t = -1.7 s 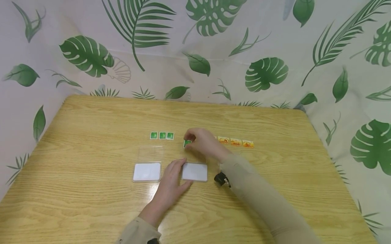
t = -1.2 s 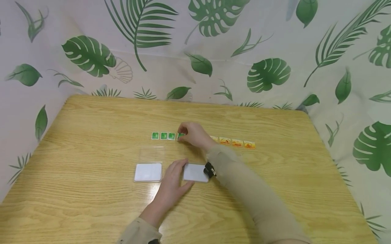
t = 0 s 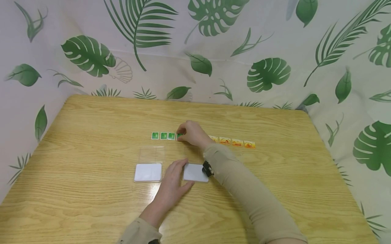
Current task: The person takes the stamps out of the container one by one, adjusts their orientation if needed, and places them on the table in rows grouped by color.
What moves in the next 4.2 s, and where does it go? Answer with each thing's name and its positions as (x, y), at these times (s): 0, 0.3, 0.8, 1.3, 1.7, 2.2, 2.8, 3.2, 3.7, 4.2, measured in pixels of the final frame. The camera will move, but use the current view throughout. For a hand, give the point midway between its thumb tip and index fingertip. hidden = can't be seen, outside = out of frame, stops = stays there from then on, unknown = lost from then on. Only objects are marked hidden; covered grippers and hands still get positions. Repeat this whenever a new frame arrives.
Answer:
right hand: (185, 135) (184, 135) (185, 134) (189, 135) (201, 139) (222, 149) (231, 161) (232, 164) (231, 167) (231, 169)

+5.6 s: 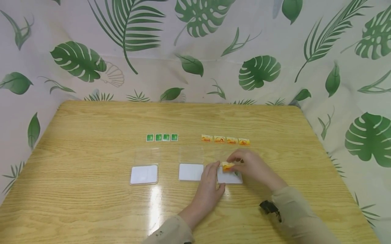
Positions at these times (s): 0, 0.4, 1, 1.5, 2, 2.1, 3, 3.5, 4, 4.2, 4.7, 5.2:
yellow and orange stamp: (228, 167) (235, 159) (255, 144) stops
small green stamp: (236, 173) (236, 173) (236, 173) (236, 173) (236, 173) (236, 173) (236, 173) (236, 173) (232, 170) (232, 170) (231, 169) (227, 161)
right hand: (232, 162) (238, 155) (256, 142) (258, 140) (258, 141) (258, 141) (257, 142) (237, 160) (235, 165) (234, 166) (234, 163) (231, 154)

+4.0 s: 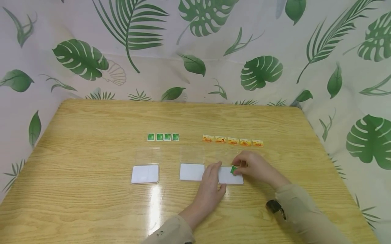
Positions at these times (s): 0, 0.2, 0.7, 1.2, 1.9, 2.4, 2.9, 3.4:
small green stamp: (234, 170) (234, 170) (233, 170) (229, 161) (200, 135) (186, 136) stops
right hand: (235, 166) (235, 166) (235, 164) (232, 154) (205, 131) (192, 131) stops

